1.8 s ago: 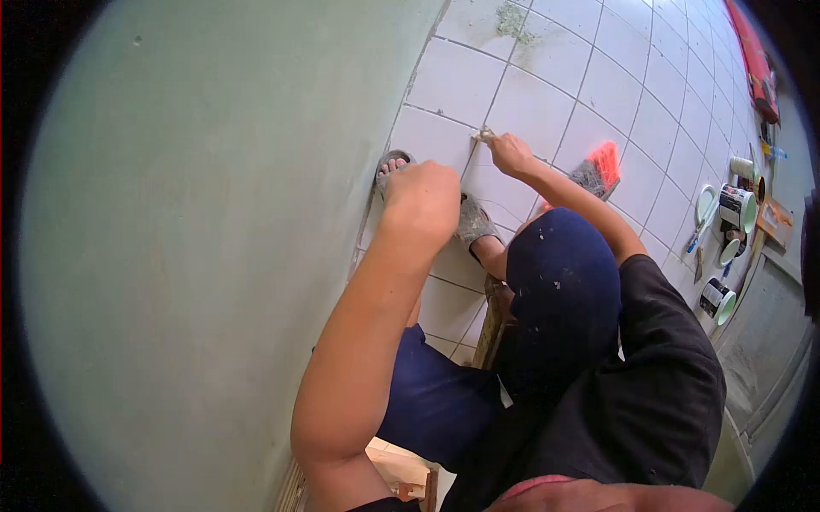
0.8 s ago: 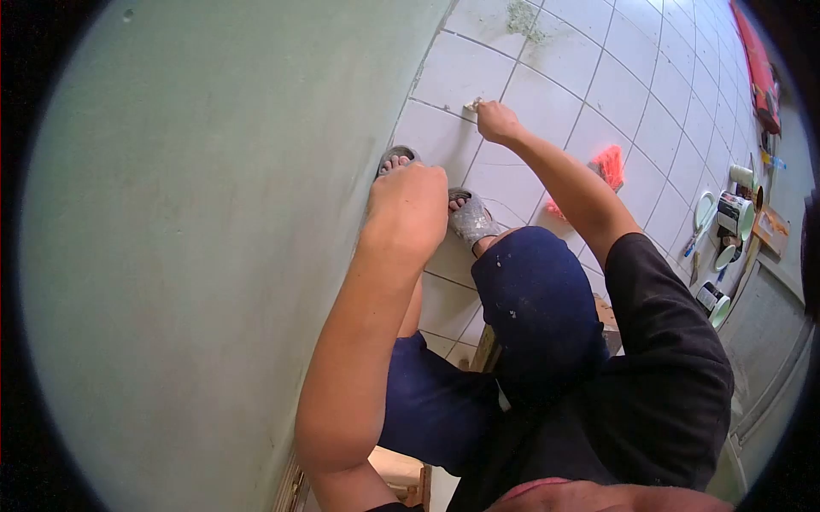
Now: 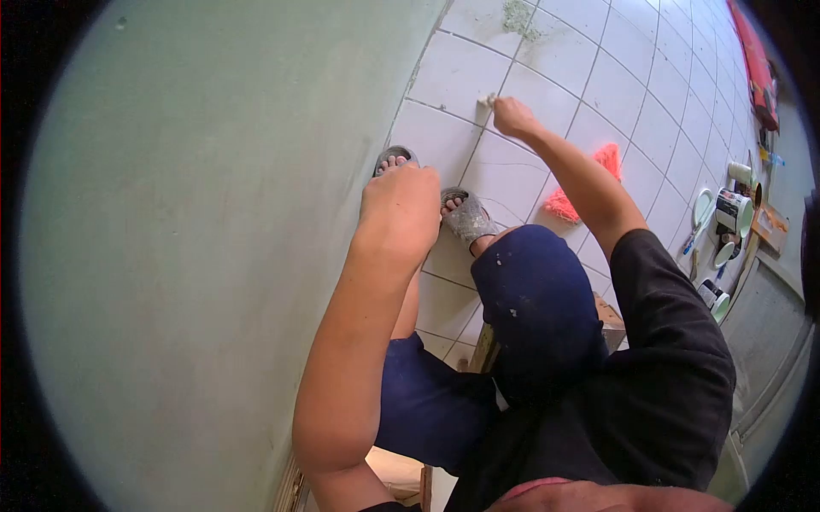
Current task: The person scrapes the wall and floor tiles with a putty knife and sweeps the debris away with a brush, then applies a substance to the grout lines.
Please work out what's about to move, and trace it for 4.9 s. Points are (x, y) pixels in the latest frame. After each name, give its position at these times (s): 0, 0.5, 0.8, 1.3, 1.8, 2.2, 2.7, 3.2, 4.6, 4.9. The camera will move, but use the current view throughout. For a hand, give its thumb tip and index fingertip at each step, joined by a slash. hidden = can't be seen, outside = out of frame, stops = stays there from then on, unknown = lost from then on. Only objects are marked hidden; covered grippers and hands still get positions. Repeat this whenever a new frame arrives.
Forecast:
putty knife with wooden handle: (489, 102) (480, 90) (442, 90) (477, 134) (443, 125) (437, 117) (428, 114) (426, 111) (494, 155) (468, 181)
left hand: (429, 206)/(423, 187) (434, 218)/(426, 190) (436, 218)/(426, 193) (425, 211)/(417, 172) (423, 210)/(413, 172) (421, 218)/(410, 182) (429, 222)/(422, 179) (419, 221)/(411, 182) (421, 223)/(414, 181) (413, 221)/(401, 181)
right hand: (496, 105)/(494, 106) (487, 100)/(487, 101) (453, 100)/(453, 101) (479, 143)/(479, 141) (447, 141)/(447, 141) (443, 131)/(445, 134) (439, 126)/(443, 128) (437, 124)/(440, 126) (500, 168)/(498, 168) (472, 189)/(471, 187)

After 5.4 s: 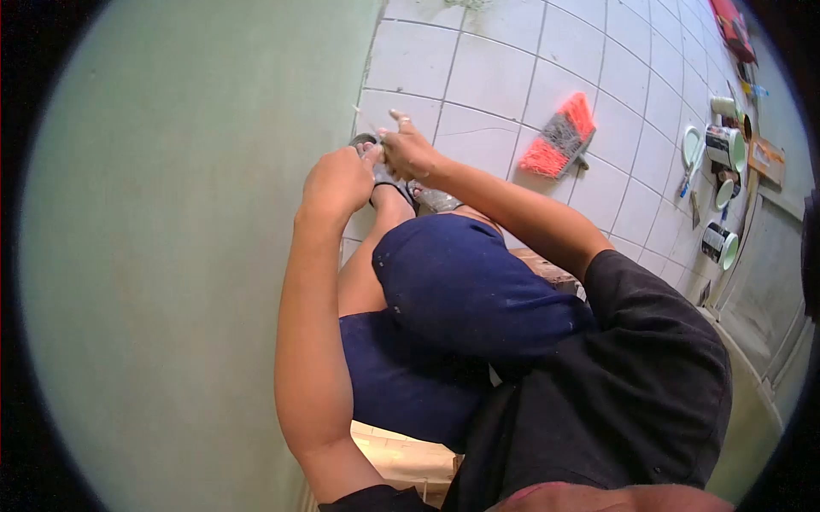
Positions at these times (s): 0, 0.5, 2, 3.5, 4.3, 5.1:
putty knife with wooden handle: (382, 141) (358, 126) (330, 161) (382, 160) (388, 155) (380, 156)
pink and gray broom head: (561, 137) (561, 137) (434, 26) (481, 123) (455, 117) (458, 124)
left hand: (376, 153)/(355, 165) (355, 113)/(358, 129) (333, 185)/(323, 210) (381, 156)/(390, 167) (386, 153)/(397, 164) (374, 153)/(390, 163)
right hand: (381, 133)/(395, 114) (518, 141)/(515, 147) (432, 41)/(444, 35) (489, 130)/(503, 120) (471, 134)/(480, 118) (475, 143)/(478, 125)

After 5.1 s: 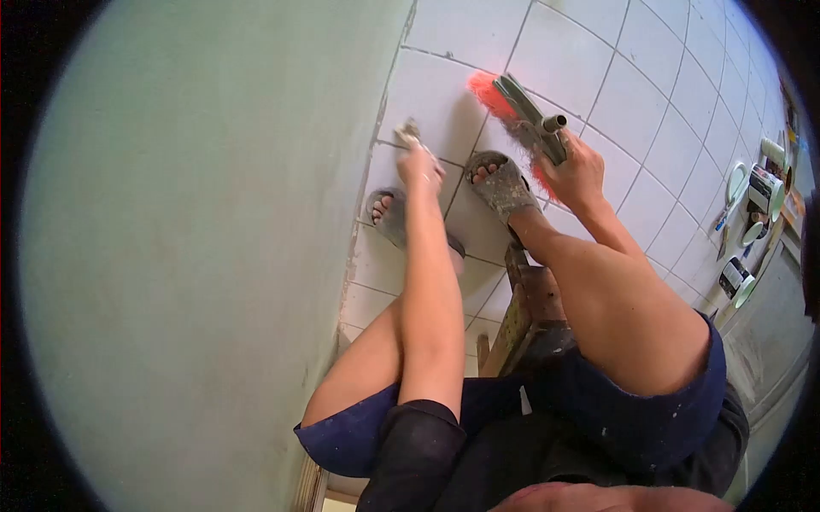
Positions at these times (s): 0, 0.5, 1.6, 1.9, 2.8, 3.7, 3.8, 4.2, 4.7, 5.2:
putty knife with wooden handle: (411, 138) (396, 136) (448, 145) (428, 171) (414, 208) (421, 192) (423, 194) (428, 177) (440, 163) (564, 102)
pink and gray broom head: (525, 124) (526, 125) (534, 125) (511, 123) (443, 133) (463, 81) (480, 15) (506, 125) (616, 27) (645, 117)
left hand: (405, 133)/(424, 148) (392, 134)/(407, 150) (446, 140)/(459, 157) (425, 172)/(450, 178) (414, 208)/(446, 208) (424, 194)/(454, 201) (421, 197)/(453, 202) (425, 181)/(457, 188) (434, 166)/(465, 177) (567, 100)/(573, 119)
right hand: (543, 153)/(550, 130) (544, 152)/(551, 131) (555, 157)/(560, 139) (533, 156)/(535, 135) (477, 127)/(468, 116) (494, 77)/(484, 64) (510, 17)/(510, 12) (542, 124)/(540, 112) (622, 2)/outside (639, 145)/(657, 141)

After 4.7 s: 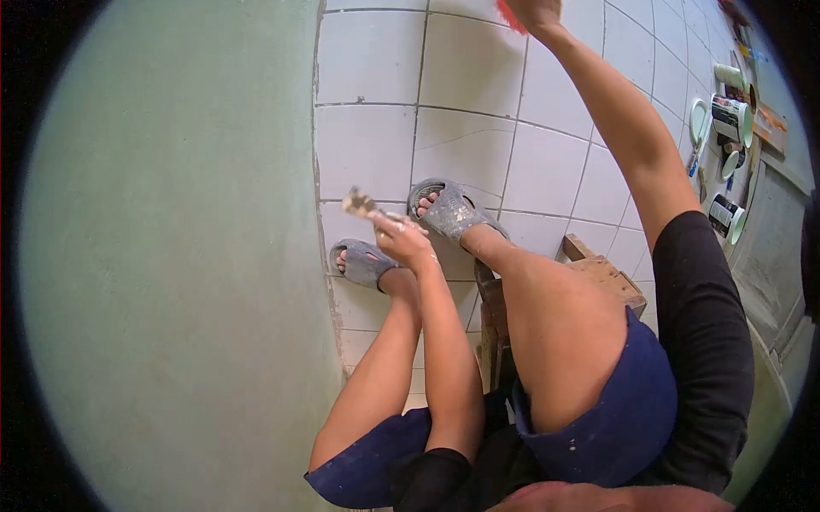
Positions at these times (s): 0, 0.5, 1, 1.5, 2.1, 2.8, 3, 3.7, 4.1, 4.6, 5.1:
putty knife with wooden handle: (373, 212) (481, 111) (479, 101) (470, 75) (486, 78) (461, 92) (450, 60) (447, 41) (450, 39) (449, 32) (408, 123)
pink and gray broom head: (511, 13) (575, 94) (573, 93) (573, 90) (572, 88) (571, 86) (570, 86) (569, 84) (569, 83) (570, 82) (461, 56)
left hand: (368, 218)/(401, 218) (483, 107)/(494, 125) (482, 100)/(491, 112) (472, 80)/(482, 90) (489, 85)/(497, 96) (465, 88)/(474, 102) (450, 61)/(461, 71) (449, 51)/(459, 54) (452, 50)/(458, 51) (456, 42)/(459, 45) (407, 119)/(425, 137)
right hand: outside (576, 124)/(594, 113) (572, 126)/(589, 112) (573, 122)/(590, 108) (573, 123)/(589, 107) (573, 123)/(588, 106) (572, 122)/(587, 105) (569, 120)/(584, 104) (569, 120)/(584, 105) (573, 121)/(586, 106) (493, 51)/(485, 39)

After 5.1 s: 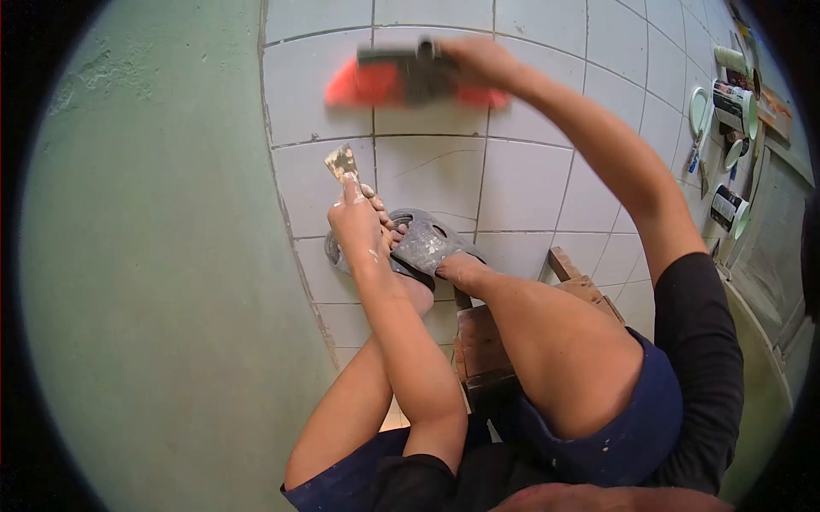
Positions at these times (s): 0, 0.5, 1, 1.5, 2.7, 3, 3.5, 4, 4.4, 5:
putty knife with wooden handle: (350, 179) (314, 212) (282, 234) (307, 221) (336, 219) (327, 405) hidden outside (479, 66) (542, 71)
pink and gray broom head: (413, 77) (362, 149) (377, 181) (503, 166) (491, 47) (401, 78) (626, 140) (518, 60) (458, 69) (460, 72)
left hand: (348, 174)/(369, 193) (312, 210)/(336, 227) (282, 231)/(309, 247) (304, 219)/(330, 239) (335, 219)/(366, 250) (332, 406)/(398, 401) unknown
right hand: (449, 66)/(438, 52) (387, 127)/(372, 118) (402, 167)/(388, 149) (543, 174)/(543, 163) (491, 65)/(503, 59) (430, 90)/(460, 63) (645, 152)/(645, 137) (533, 99)/(536, 66) (511, 79)/(497, 86) (537, 45)/(527, 51)

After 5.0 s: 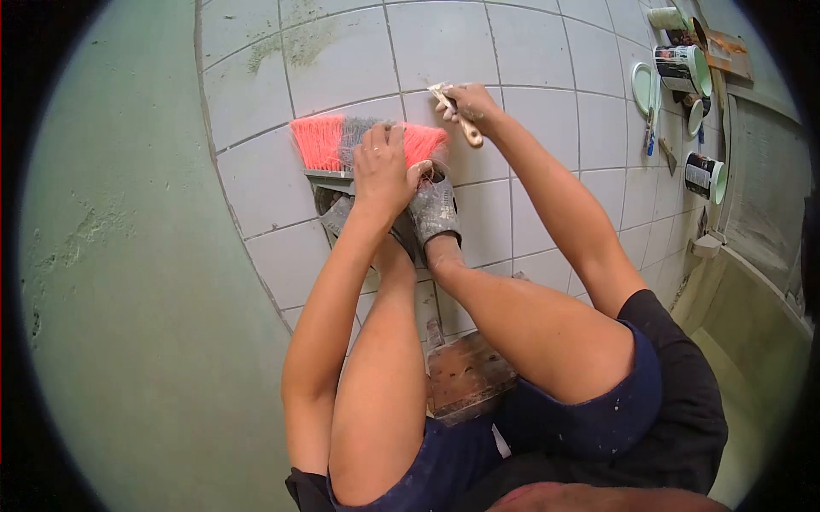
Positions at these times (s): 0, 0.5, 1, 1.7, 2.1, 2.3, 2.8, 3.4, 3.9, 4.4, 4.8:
putty knife with wooden handle: (455, 113) (440, 100) (433, 99) (434, 181) (416, 181) (402, 182) (347, 169) (340, 158) (353, 144) (332, 154) (348, 139)
pink and gray broom head: (365, 148) (368, 145) (364, 145) (382, 142) (388, 136) (390, 134) (371, 134) (626, 213) (418, 24) (606, 117) (368, 13)
left hand: (426, 162)/(400, 129) (410, 165)/(367, 128) (400, 178)/(370, 132) (418, 182)/(415, 186) (424, 194)/(421, 192) (400, 197)/(401, 193) (339, 183)/(355, 177) (334, 165)/(352, 174) (343, 147)/(362, 158) (322, 162)/(338, 173) (344, 148)/(354, 163)
right hand: (444, 89)/(437, 98) (432, 82)/(426, 89) (426, 75)/(417, 79) (436, 147)/(428, 157) (408, 147)/(410, 156) (411, 157)/(404, 155) (383, 176)/(362, 154) (618, 213)/(626, 221) (416, 50)/(416, 51) (595, 112)/(598, 120) (387, 37)/(392, 35)

